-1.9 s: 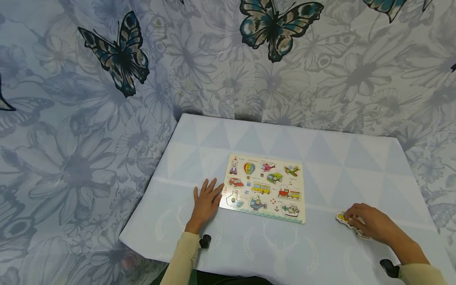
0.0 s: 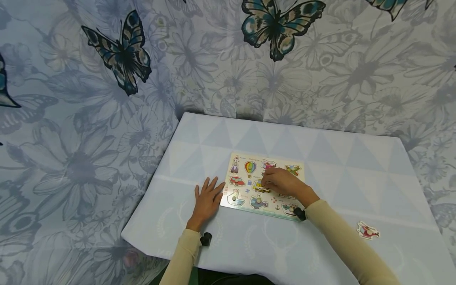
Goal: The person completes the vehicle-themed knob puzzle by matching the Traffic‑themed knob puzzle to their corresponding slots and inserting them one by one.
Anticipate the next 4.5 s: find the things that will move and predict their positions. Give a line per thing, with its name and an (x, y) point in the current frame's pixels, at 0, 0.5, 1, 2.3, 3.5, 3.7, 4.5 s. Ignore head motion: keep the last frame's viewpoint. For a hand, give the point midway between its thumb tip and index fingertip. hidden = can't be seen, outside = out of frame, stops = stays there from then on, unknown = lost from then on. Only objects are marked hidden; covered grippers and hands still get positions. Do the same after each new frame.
right hand: (264, 189) (259, 191) (259, 190) (304, 192) (361, 230) (361, 232) (364, 233)

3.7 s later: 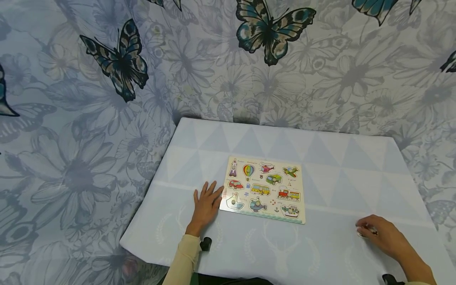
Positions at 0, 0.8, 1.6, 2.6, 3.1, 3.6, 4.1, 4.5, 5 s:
pink helicopter puzzle piece: (366, 230) (365, 230) (359, 224) (319, 188) (298, 176) (282, 169) (268, 169) stops
right hand: (359, 231) (362, 232) (361, 229) (318, 192) (297, 180) (279, 173) (267, 170) (262, 171) (263, 172)

